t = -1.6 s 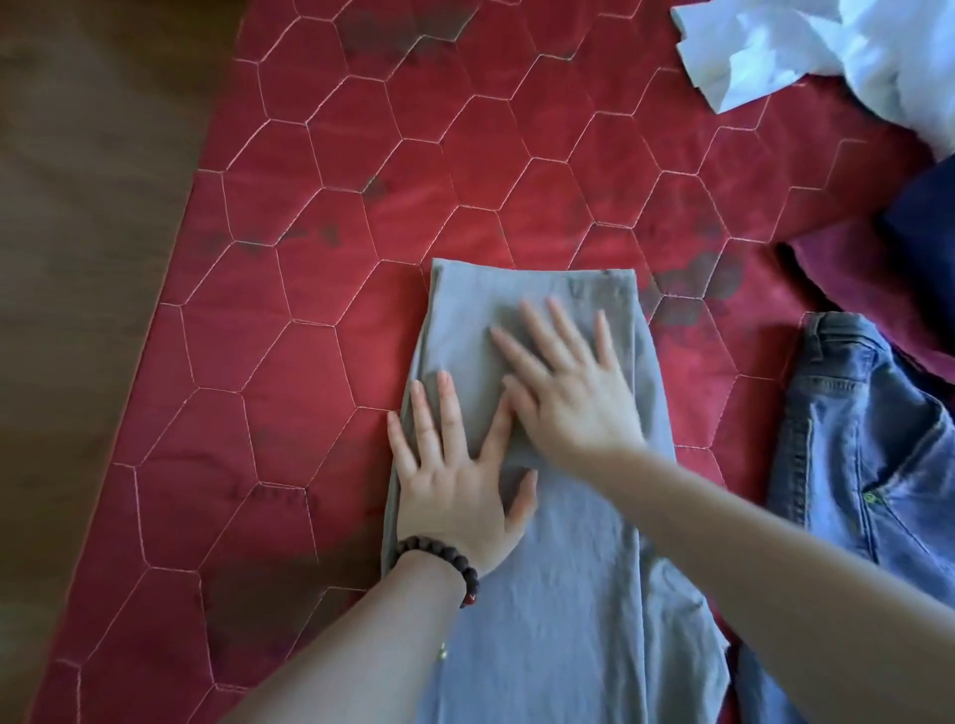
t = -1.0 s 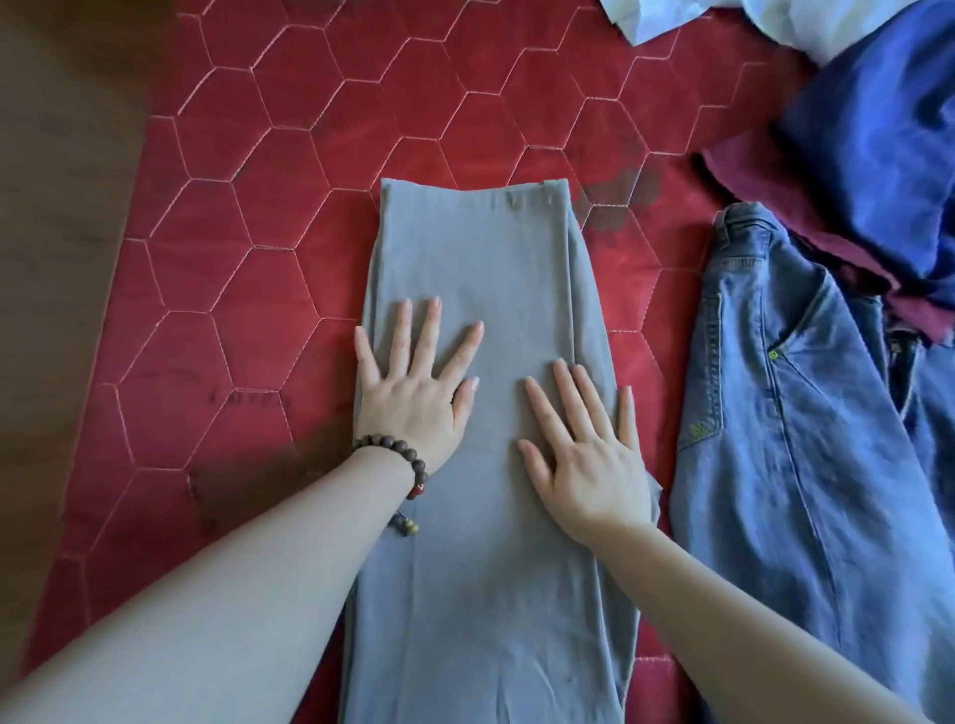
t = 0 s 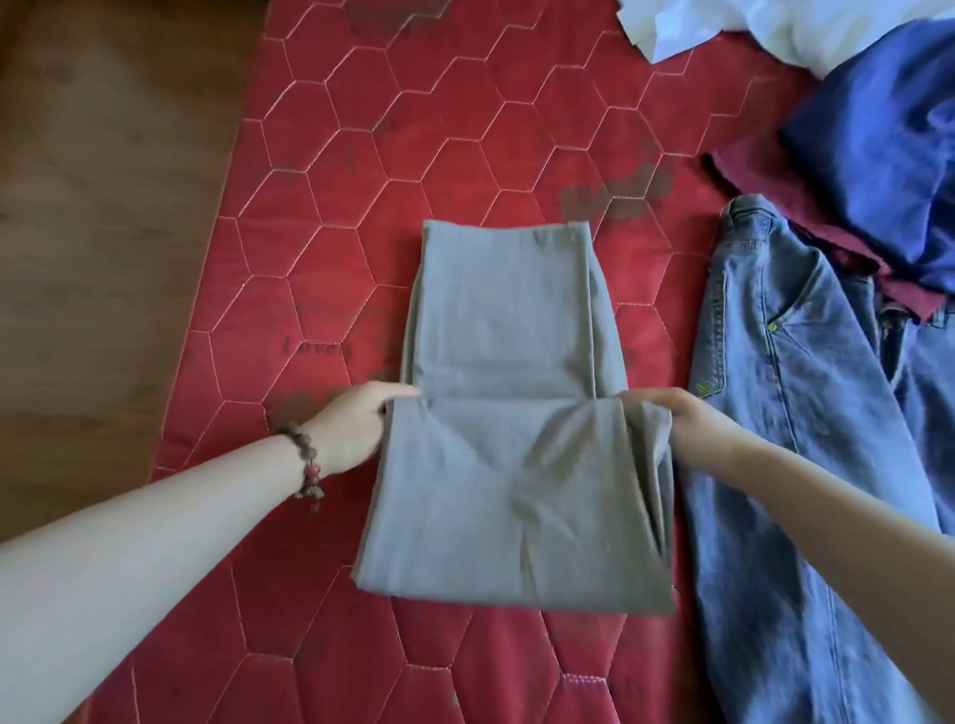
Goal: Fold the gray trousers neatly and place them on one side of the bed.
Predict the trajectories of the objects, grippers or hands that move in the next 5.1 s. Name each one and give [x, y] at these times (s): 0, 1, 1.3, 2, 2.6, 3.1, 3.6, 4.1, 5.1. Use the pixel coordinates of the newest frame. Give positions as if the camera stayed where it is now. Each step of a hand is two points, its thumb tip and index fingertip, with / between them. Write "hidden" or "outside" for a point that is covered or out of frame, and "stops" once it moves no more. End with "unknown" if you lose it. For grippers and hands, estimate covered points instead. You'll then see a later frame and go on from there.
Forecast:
gray trousers: [519, 421] [525, 349] [525, 338] [525, 338] [525, 338] [525, 338] [511, 380] [564, 583] hidden
left hand: [400, 415]/[436, 408] [418, 335]/[407, 359] [475, 351]/[486, 319] [500, 381]/[466, 313] [505, 378]/[477, 310] [488, 359]/[469, 308] [476, 381]/[451, 339] [476, 527]/[466, 456] outside
right hand: [634, 425]/[599, 421] [642, 362]/[639, 393] [515, 378]/[516, 329] [454, 305]/[446, 278] [579, 277]/[597, 235] [568, 345]/[588, 306] [559, 383]/[585, 333] [641, 549]/[681, 475] outside

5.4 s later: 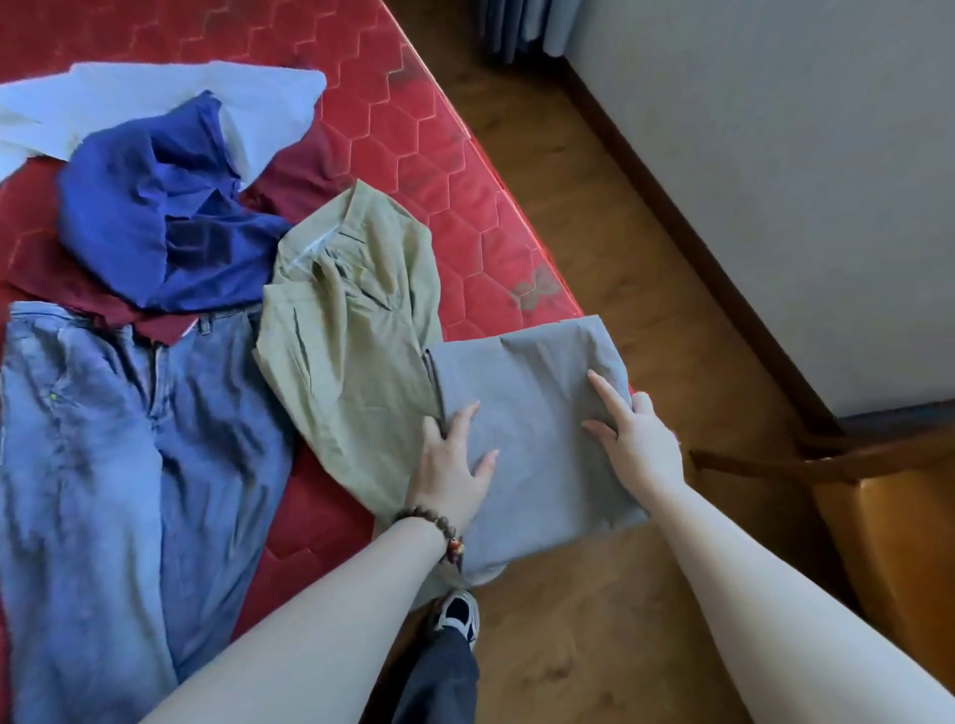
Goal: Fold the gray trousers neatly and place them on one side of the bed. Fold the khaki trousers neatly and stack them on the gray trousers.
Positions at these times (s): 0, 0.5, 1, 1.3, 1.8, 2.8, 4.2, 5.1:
gray trousers: [534, 440] [556, 383] [545, 363] [545, 363] [545, 363] [545, 363] hidden hidden
left hand: [494, 450]/[476, 401] [534, 439]/[495, 377] [512, 415]/[489, 368] [367, 362]/[330, 327] [297, 322]/[273, 322] unknown
right hand: [591, 413]/[595, 371] [567, 392]/[591, 351] [543, 396]/[569, 358] [433, 353]/[454, 313] [393, 328]/[412, 315] unknown

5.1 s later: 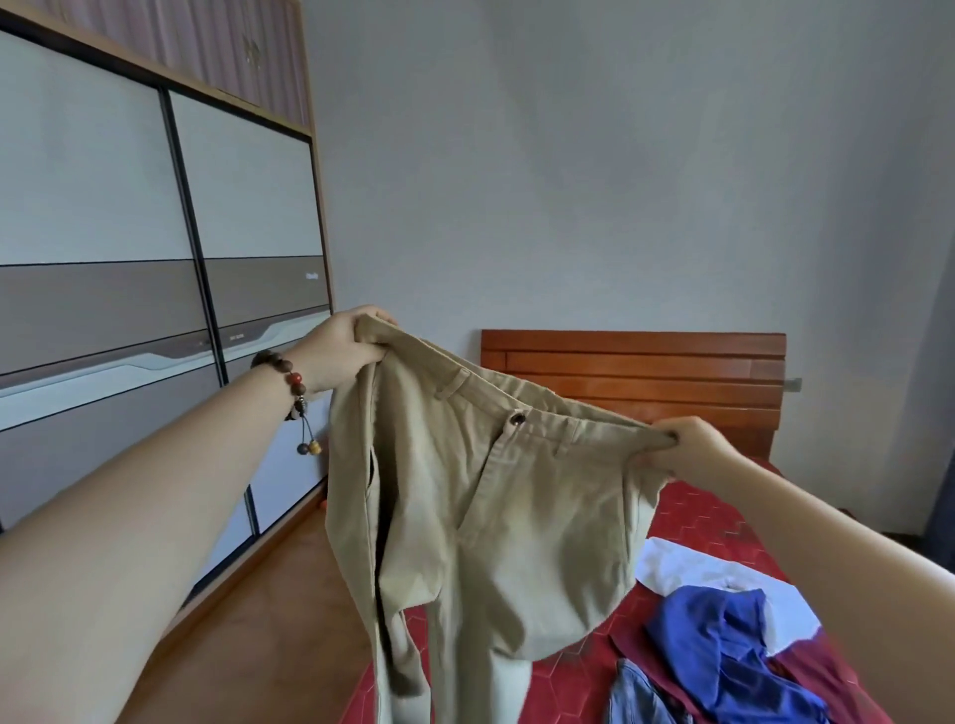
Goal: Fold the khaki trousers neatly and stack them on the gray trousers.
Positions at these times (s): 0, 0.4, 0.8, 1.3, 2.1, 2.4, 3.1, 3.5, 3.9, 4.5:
khaki trousers: [485, 567] [592, 572] [646, 616] [633, 596] [579, 561] [588, 532] [589, 510] [630, 529] [619, 577] outside
left hand: [376, 353]/[396, 339] [404, 394]/[406, 409] [607, 514]/[589, 465] [521, 541]/[507, 535] [427, 358]/[434, 359] [527, 345]/[533, 358] [490, 279]/[509, 282] [526, 293]/[525, 289] [513, 245]/[498, 241] [48, 318]/[79, 312]
right hand: [642, 463]/[644, 459] [664, 393]/[674, 397] [622, 397]/[635, 397] [688, 335]/[697, 346] [745, 336]/[744, 354] [623, 345]/[610, 366] [625, 343]/[616, 341] [651, 426]/[640, 403] [646, 510]/[643, 488] outside

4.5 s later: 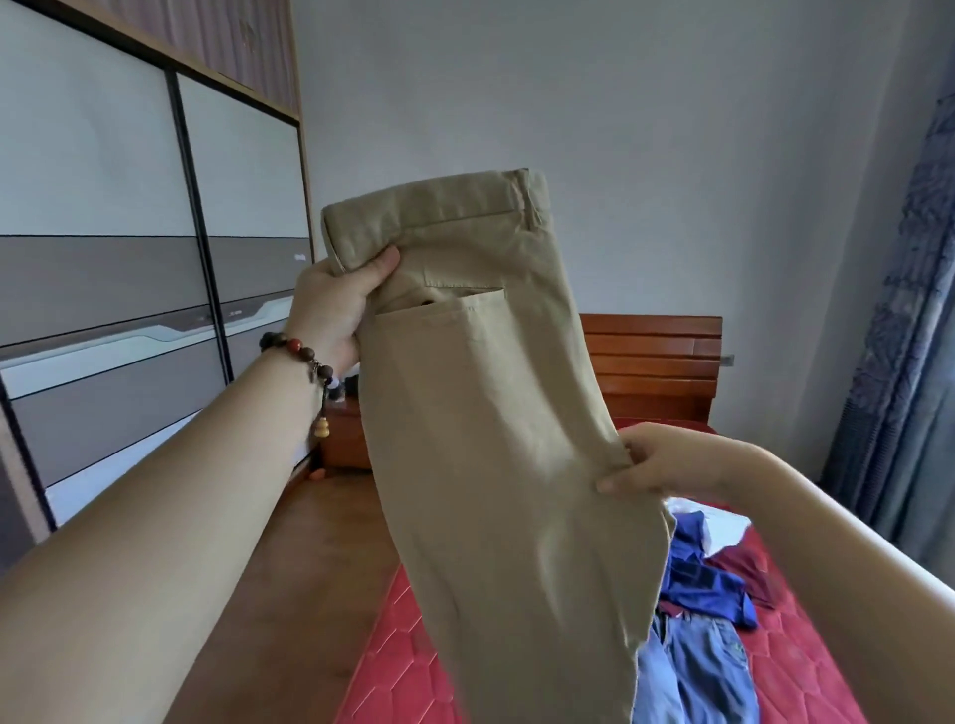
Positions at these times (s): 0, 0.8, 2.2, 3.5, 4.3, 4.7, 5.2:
khaki trousers: [522, 522] [476, 623] [498, 581] [499, 665] stops
left hand: [401, 255]/[398, 255] [431, 428]/[430, 424] [478, 486]/[468, 483] [490, 582]/[492, 567] [486, 659]/[487, 634] outside/[481, 695] outside
right hand: [591, 491]/[575, 476] [525, 437]/[533, 433] [517, 489]/[526, 497] [496, 580]/[499, 566] [491, 659]/[494, 638] [489, 722]/[493, 697] outside

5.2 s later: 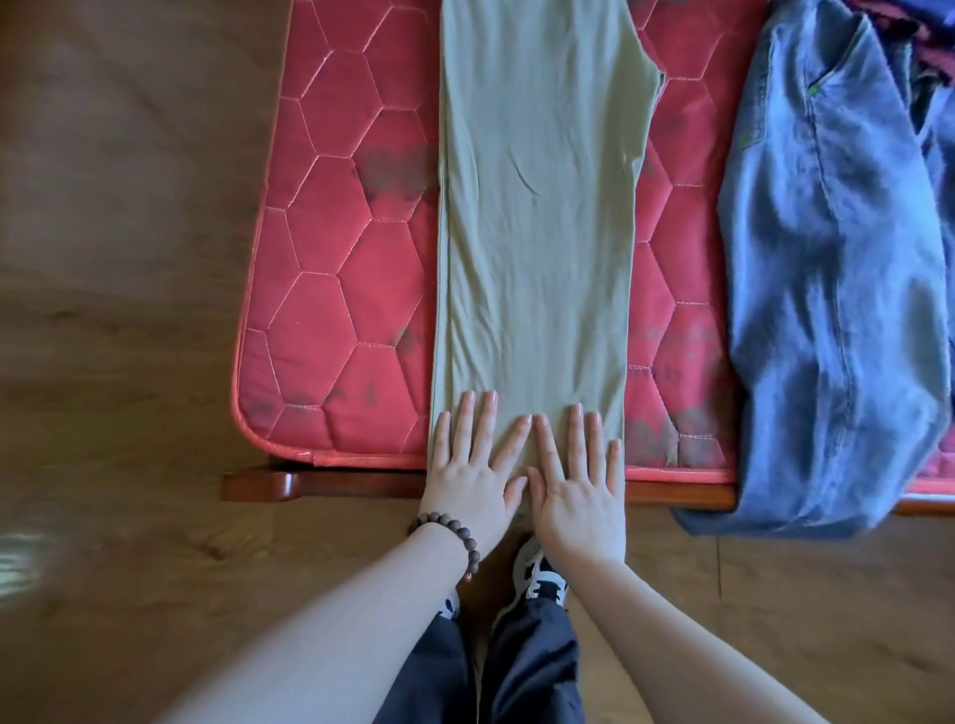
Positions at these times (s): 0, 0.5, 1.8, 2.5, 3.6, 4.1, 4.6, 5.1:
khaki trousers: [537, 202] [537, 202] [533, 221] [527, 231] [536, 235] [531, 225] [539, 194] [539, 194]
left hand: [522, 474]/[520, 411] [466, 439]/[459, 401] [452, 299]/[444, 312] [430, 207]/[432, 224] [440, 105]/[429, 126] [441, 47]/[430, 69] [468, 17]/outside [478, 21]/outside
right hand: [537, 465]/[549, 415] [593, 459]/[617, 402] [590, 332]/[592, 350] [610, 226]/[610, 245] [624, 134]/[627, 162] [642, 71]/[660, 57] [557, 15]/outside outside

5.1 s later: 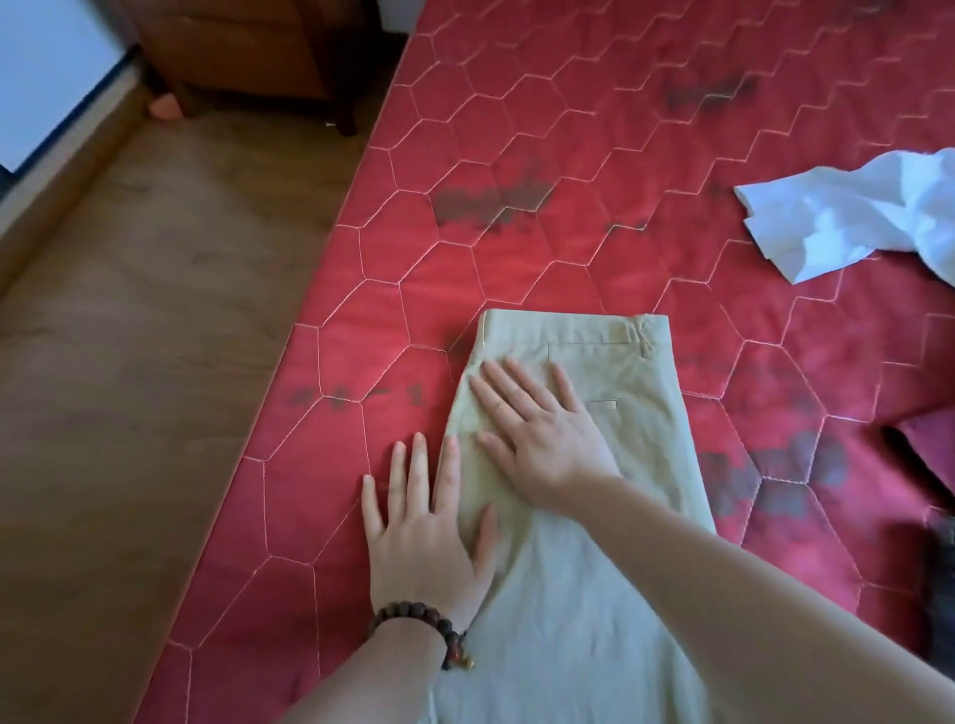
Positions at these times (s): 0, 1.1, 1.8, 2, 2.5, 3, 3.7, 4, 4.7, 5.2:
khaki trousers: [575, 612] [600, 550] [592, 546] [590, 556] [599, 568] [558, 618] stops
left hand: [488, 511]/[448, 440] [493, 521]/[452, 446] [444, 512]/[428, 468] [452, 519]/[428, 461] [453, 521]/[429, 461] [450, 521]/[428, 458] [447, 516]/[426, 452] [448, 517]/[426, 448] outside outside
right hand: [485, 424]/[480, 374] [516, 337]/[526, 325] [509, 352]/[513, 322] [491, 345]/[512, 336] [511, 320]/[547, 339] [462, 393]/[472, 352] [644, 434]/[664, 381] [577, 607]/[595, 528] outside outside

